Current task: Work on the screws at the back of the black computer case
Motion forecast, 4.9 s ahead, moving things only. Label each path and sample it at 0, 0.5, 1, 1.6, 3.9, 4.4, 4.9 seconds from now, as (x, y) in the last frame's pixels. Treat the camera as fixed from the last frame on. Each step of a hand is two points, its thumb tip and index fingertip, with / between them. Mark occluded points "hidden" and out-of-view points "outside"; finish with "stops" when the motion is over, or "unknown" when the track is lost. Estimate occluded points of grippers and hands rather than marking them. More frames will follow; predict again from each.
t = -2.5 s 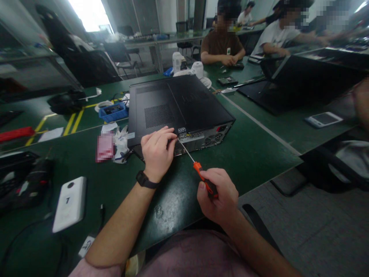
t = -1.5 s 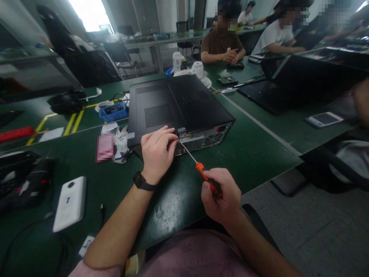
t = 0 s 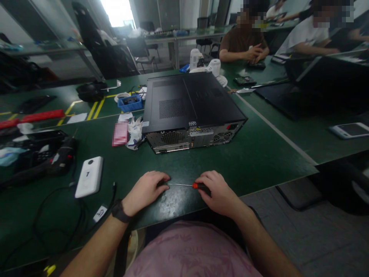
black computer case: (191, 115) (191, 115) (191, 116) (191, 115) (259, 110) (254, 111) (261, 108)
black case side panel: (189, 100) (189, 100) (189, 100) (189, 98) (261, 92) (257, 93) (262, 90)
left hand: (167, 185)/(169, 181) (149, 155)/(138, 143) (154, 125)/(154, 123) (154, 127)/(153, 123) (224, 105)/(223, 110) (213, 106)/(213, 109) (237, 108)/(228, 98)
right hand: (202, 190)/(196, 185) (232, 151)/(239, 142) (238, 111)/(235, 114) (240, 113)/(237, 114) (315, 112)/(313, 115) (315, 117)/(305, 120) (323, 105)/(328, 100)

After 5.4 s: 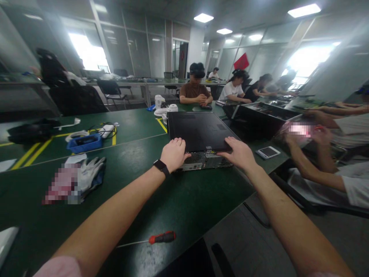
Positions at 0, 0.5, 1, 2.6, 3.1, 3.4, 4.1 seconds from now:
black computer case: (203, 143) (202, 144) (201, 143) (129, 166) (98, 173) stops
black case side panel: (201, 132) (201, 132) (201, 133) (143, 148) (136, 149) stops
left hand: (190, 154)/(185, 143) (189, 154)/(185, 147) (181, 147)/(176, 145) unknown
right hand: (218, 153)/(224, 139) (221, 152)/(225, 141) (240, 141)/(239, 144) (185, 154)/(187, 152) (181, 161)/(187, 155) (180, 159)/(186, 154) (179, 158)/(184, 154)

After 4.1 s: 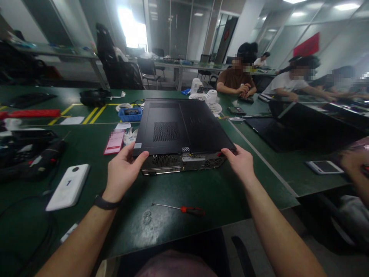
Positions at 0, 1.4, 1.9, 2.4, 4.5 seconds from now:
left hand: (146, 151)/(137, 141) (148, 146)/(139, 137) (147, 147)/(140, 139) (146, 147)/(140, 139) (145, 162)/(131, 148)
right hand: (221, 146)/(224, 144) (190, 135)/(196, 126) (188, 136)/(194, 120) (200, 137)/(207, 127) (193, 198)/(194, 187)

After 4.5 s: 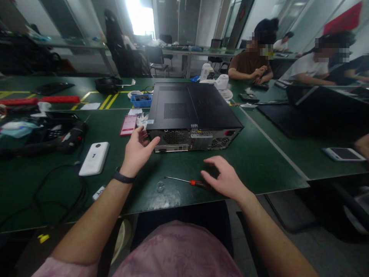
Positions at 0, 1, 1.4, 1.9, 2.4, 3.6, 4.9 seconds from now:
orange and black screwdriver: (193, 182) (204, 171) (223, 160) (236, 144) (223, 153) (219, 154) (215, 154)
small case screw: (165, 177) (185, 155) (196, 143) (187, 131) (189, 132) (189, 135) (193, 132)
left hand: (159, 138)/(146, 126) (174, 164)/(173, 165) (194, 147)/(193, 146) (186, 132)/(184, 127) (187, 133)/(185, 129) (186, 136)/(189, 135) (188, 131)/(193, 131)
right hand: (203, 172)/(204, 164) (207, 175)/(205, 172) (227, 166)/(229, 163) (249, 144)/(246, 146) (232, 154)/(233, 156) (228, 154)/(227, 158) (224, 156)/(224, 158)

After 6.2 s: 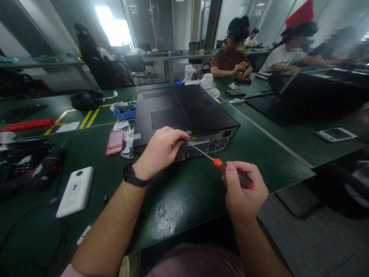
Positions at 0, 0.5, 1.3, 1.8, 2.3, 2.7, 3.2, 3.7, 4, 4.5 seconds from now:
orange and black screwdriver: (217, 162) (217, 162) (216, 162) (215, 163) (214, 164) (212, 164) (207, 166) (204, 167) stops
left hand: (181, 141)/(188, 140) (182, 140)/(188, 140) (182, 140)/(188, 138) (180, 140)/(187, 136) (180, 140)/(185, 135) (180, 140)/(184, 135) (181, 142)/(183, 136) (179, 142)/(178, 130) stops
right hand: (228, 165)/(227, 166) (228, 165)/(227, 166) (227, 165)/(226, 166) (226, 165)/(225, 166) (223, 166)/(223, 167) (220, 168)/(221, 167) (212, 172)/(215, 169) (209, 182)/(209, 173) (210, 176)/(209, 170) (209, 175)/(211, 171)

